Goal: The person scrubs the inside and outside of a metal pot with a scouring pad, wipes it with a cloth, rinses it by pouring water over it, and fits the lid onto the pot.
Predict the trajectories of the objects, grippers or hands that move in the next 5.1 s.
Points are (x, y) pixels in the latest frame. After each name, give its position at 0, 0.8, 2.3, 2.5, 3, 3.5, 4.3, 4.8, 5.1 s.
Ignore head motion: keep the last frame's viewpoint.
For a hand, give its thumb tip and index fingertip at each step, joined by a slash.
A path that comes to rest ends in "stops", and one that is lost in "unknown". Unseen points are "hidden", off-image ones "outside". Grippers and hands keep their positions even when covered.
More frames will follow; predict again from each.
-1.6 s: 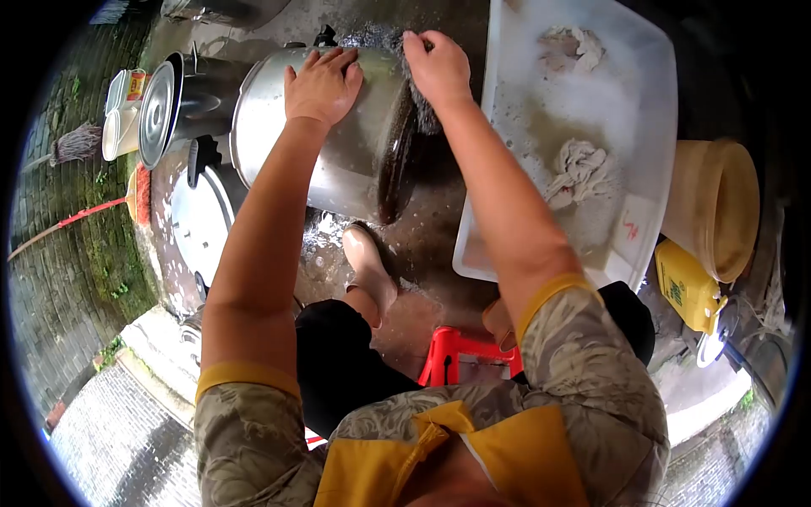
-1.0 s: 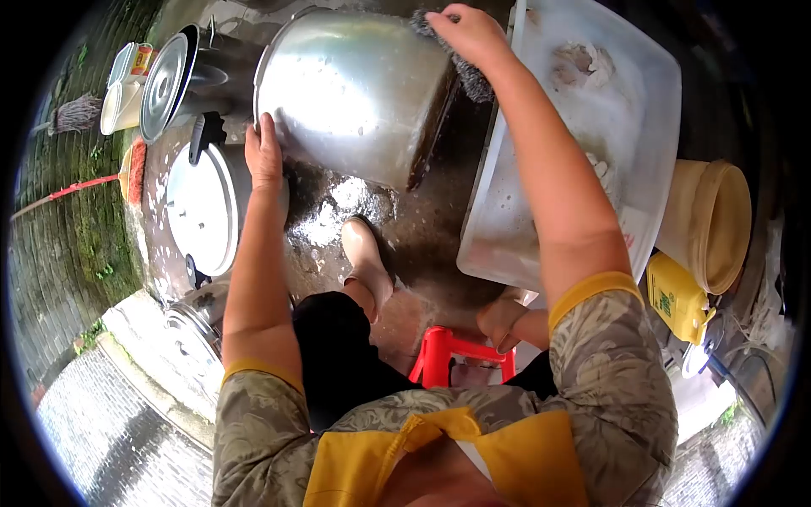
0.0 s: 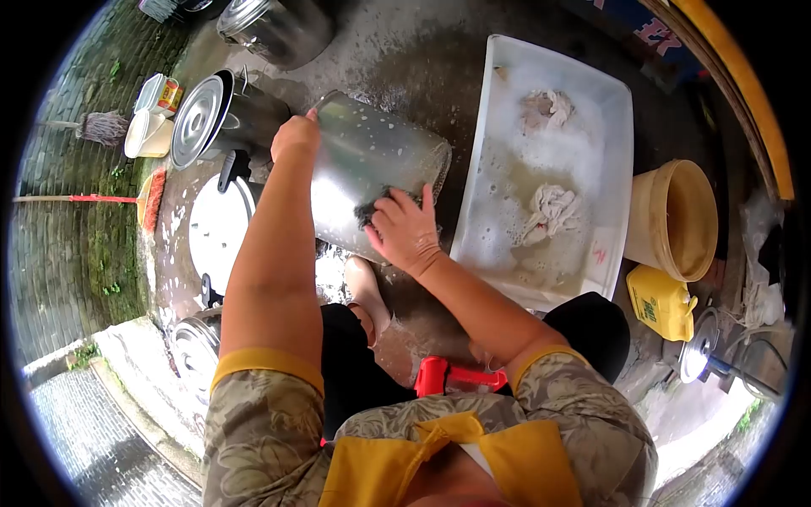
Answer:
large metal pressure cooker pot: (374, 175) (365, 201) (382, 187) (383, 190) (381, 183) (357, 162) (366, 165) (383, 171) (376, 165)
steel wool scouring pad: (376, 209) (417, 174) (413, 207) (426, 130) (388, 165) (415, 132) (617, 207) (619, 331) hidden
left hand: (312, 110)/(302, 128) (313, 183)/(287, 179) (322, 118)/(306, 130) (321, 120)/(305, 131) (334, 94)/(305, 107) (373, 144)/(354, 122) (365, 159)/(346, 135) (392, 177)/(343, 146) (392, 172)/(342, 141)
right hand: (379, 218)/(386, 209) (409, 182)/(422, 181) (416, 201)/(426, 199) (424, 139)/(437, 143) (391, 184)/(397, 170) (402, 145)/(415, 142) (616, 166)/(604, 166) (638, 295)/(641, 296) (570, 209)/(575, 196)

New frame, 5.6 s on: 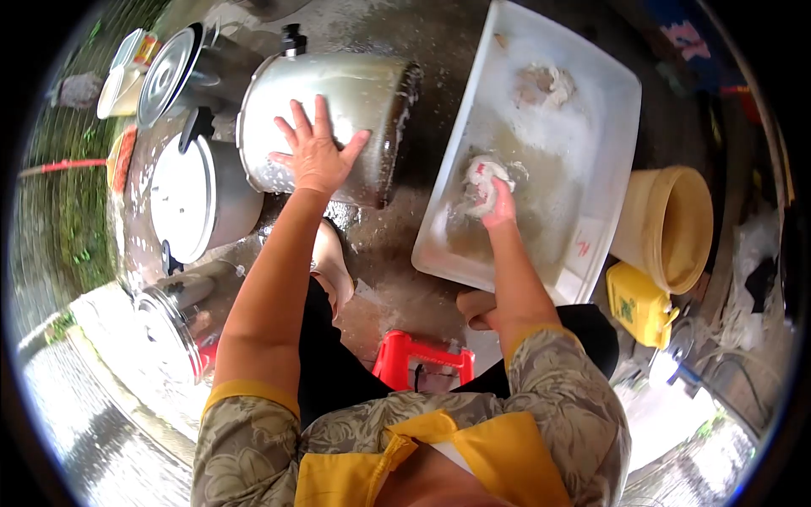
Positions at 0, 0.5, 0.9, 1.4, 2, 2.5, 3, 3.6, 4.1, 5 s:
large metal pressure cooker pot: (329, 129) (314, 135) (303, 142) (303, 138) (334, 126) (356, 114) (350, 116) (352, 113) (345, 116) (345, 116)
white cloth with red print: (485, 184) (318, 115) (303, 114) (363, 100) (535, 182) (507, 195) (476, 191) (301, 105) (459, 66) (488, 145)
left hand: (366, 135)/(318, 97) (350, 129)/(337, 95) (333, 127)/(321, 100) (334, 137)/(320, 103) (263, 113)/(240, 112) (269, 81)/(266, 85) (303, 87)/(274, 76) (309, 100)/(297, 76) (318, 90)/(293, 73) (314, 85)/(289, 68)
right hand: (491, 180)/(491, 175) (319, 114)/(330, 92) (281, 93)/(294, 67) (360, 92)/(376, 70) (551, 171)/(543, 166) (497, 187)/(523, 169) (471, 179)/(472, 174) (292, 103)/(295, 84) (456, 44)/(466, 34) (501, 117)/(479, 115)

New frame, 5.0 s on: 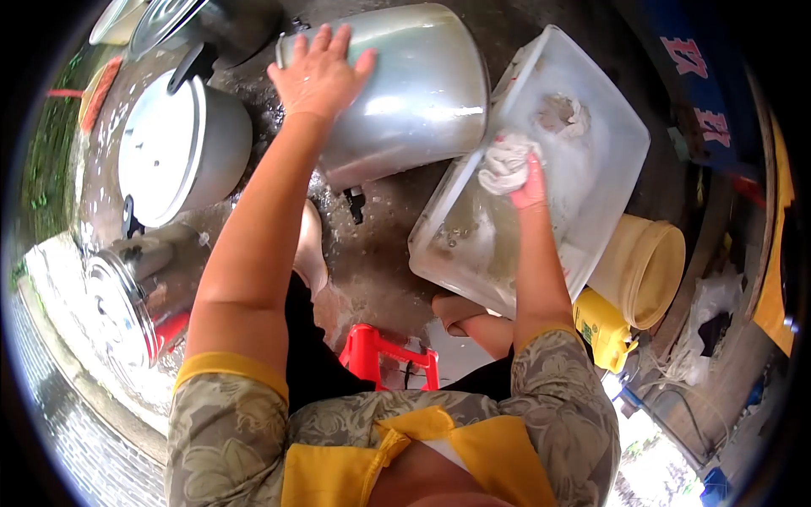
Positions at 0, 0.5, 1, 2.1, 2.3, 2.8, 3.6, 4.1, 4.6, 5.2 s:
large metal pressure cooker pot: (390, 96) (412, 88) (405, 82) (399, 68) (399, 68) (399, 68) (399, 68) (399, 68) (376, 80) (377, 81)
white cloth with red print: (507, 164) (387, 44) (518, 118) (497, 232) stops
green plastic bowl: hidden hidden hidden (231, 415) (231, 415) (236, 391) (190, 456) (423, 391) (613, 259) (638, 259)
left hand: (373, 52)/(346, 23) (371, 71)/(353, 33) (315, 112)/(310, 60) (125, 431)/(106, 402) (162, 450)/(144, 441) (257, 399)/(240, 391) (187, 480)/(184, 467) (402, 411)/(416, 419) (355, 201)/(373, 185) (436, 171)/(437, 160)
right hand: (536, 145)/(513, 134) (367, 18)/(386, 8) (516, 110)/(530, 105) (393, 198)/(389, 179) (457, 196)/(452, 176) (513, 278)/(502, 260) (488, 334)/(472, 318) (463, 374)/(421, 348) (623, 277)/(610, 252) (644, 281)/(635, 256)

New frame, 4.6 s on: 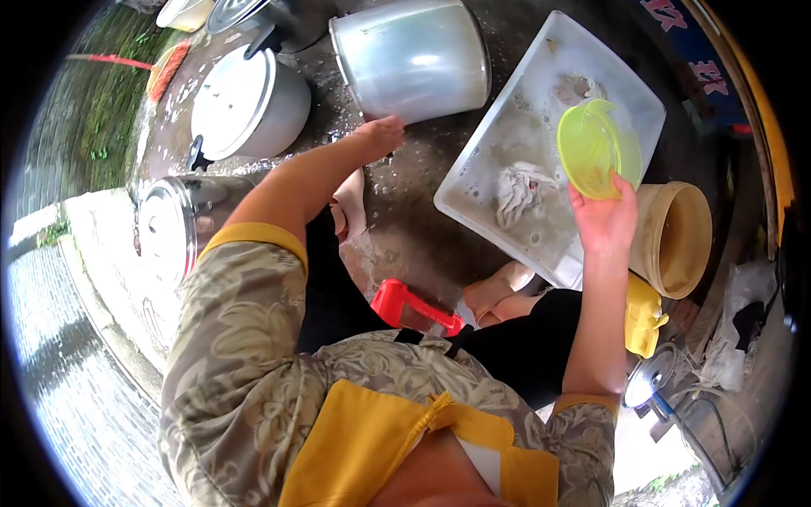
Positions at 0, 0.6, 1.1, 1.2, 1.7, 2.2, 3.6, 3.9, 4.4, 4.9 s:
large metal pressure cooker pot: (411, 61) (407, 55) (383, 77) (387, 73) (501, 68) (515, 91) (489, 76) (496, 77) (487, 58) (491, 65)
green plastic bowl: (597, 150) (628, 157) (640, 165) (647, 170) (672, 214) (686, 248) (683, 89) (646, 29) (712, 211) (668, 234)
left hand: (390, 149)/(406, 138) (446, 104)/(447, 98) outside outside (601, 8)/(597, 7) (650, 155)/(652, 150) (624, 147)/(631, 119) (624, 155)/(633, 127) (636, 127)/(627, 94) (635, 98)/(627, 69)
right hand: (616, 173)/(601, 157) (643, 184)/(632, 167) (652, 193)/(643, 175) (657, 197)/(649, 179) (678, 229)/(672, 216) (681, 242)/(695, 258) (714, 71)/(699, 60) (666, 11)/(672, 1) (699, 215)/(731, 216) (671, 248)/(667, 241)

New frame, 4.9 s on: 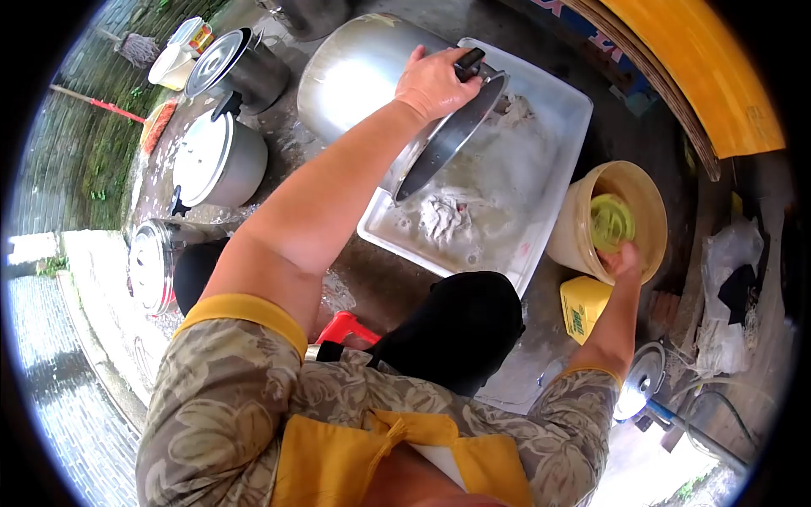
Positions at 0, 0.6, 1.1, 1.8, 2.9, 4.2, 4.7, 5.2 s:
large metal pressure cooker pot: (393, 101) (388, 109) (376, 110) (377, 108) (386, 108) (377, 105) (388, 102) (406, 101)
green plastic bowl: (611, 222) (549, 90) (498, 60) (422, 15) (600, 230) (467, 115) (508, 222) (556, 194)
left hand: (477, 79)/(471, 58) (487, 78)/(471, 46) (472, 79)/(460, 45) (492, 138)/(501, 101) (444, 69)/(431, 44) (473, 69)/(450, 49) (482, 78)/(466, 50) (497, 89)/(481, 57)
right hand: (619, 236)/(614, 231) (586, 86)/(570, 86) (542, 31)/(530, 40) outside (607, 233)/(612, 228) (480, 119)/(484, 115) (512, 212)/(525, 205) (574, 188)/(591, 185)

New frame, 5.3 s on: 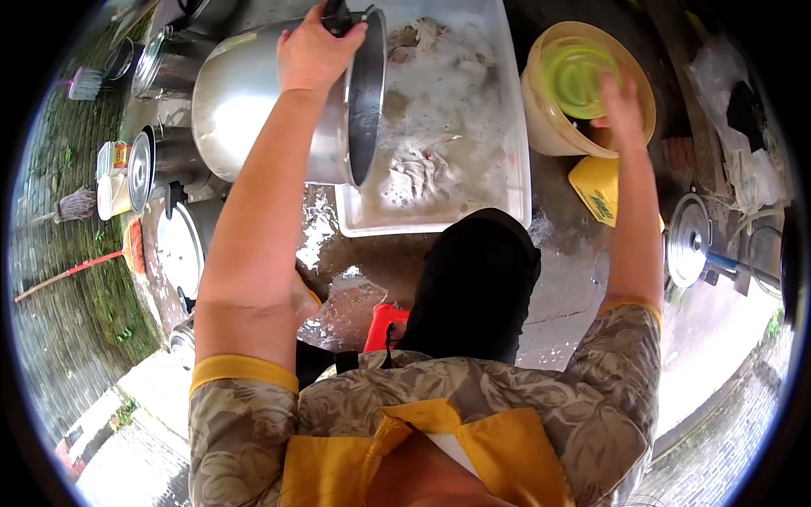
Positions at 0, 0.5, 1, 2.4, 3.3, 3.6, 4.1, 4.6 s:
large metal pressure cooker pot: (289, 101) (293, 100) (282, 101) (300, 100) (276, 125) (269, 130) (280, 125) (313, 105)
green plastic bowl: (578, 79) (586, 93) (387, 113) (609, 87) outside outside (583, 84) (569, 99)
left hand: (360, 27)/(325, 13) (340, 25)/(305, 21) (337, 22)/(301, 17) (388, 25)/(357, 6) (343, 46)/(306, 25) (332, 50)/(293, 28) (341, 46)/(304, 23) (390, 39)/(349, 16)
right hand: (593, 70)/(608, 69) (601, 102)/(602, 100) (406, 102)/(402, 95) (608, 89)/(636, 84) outside outside (598, 81)/(613, 93) (583, 104)/(608, 89)

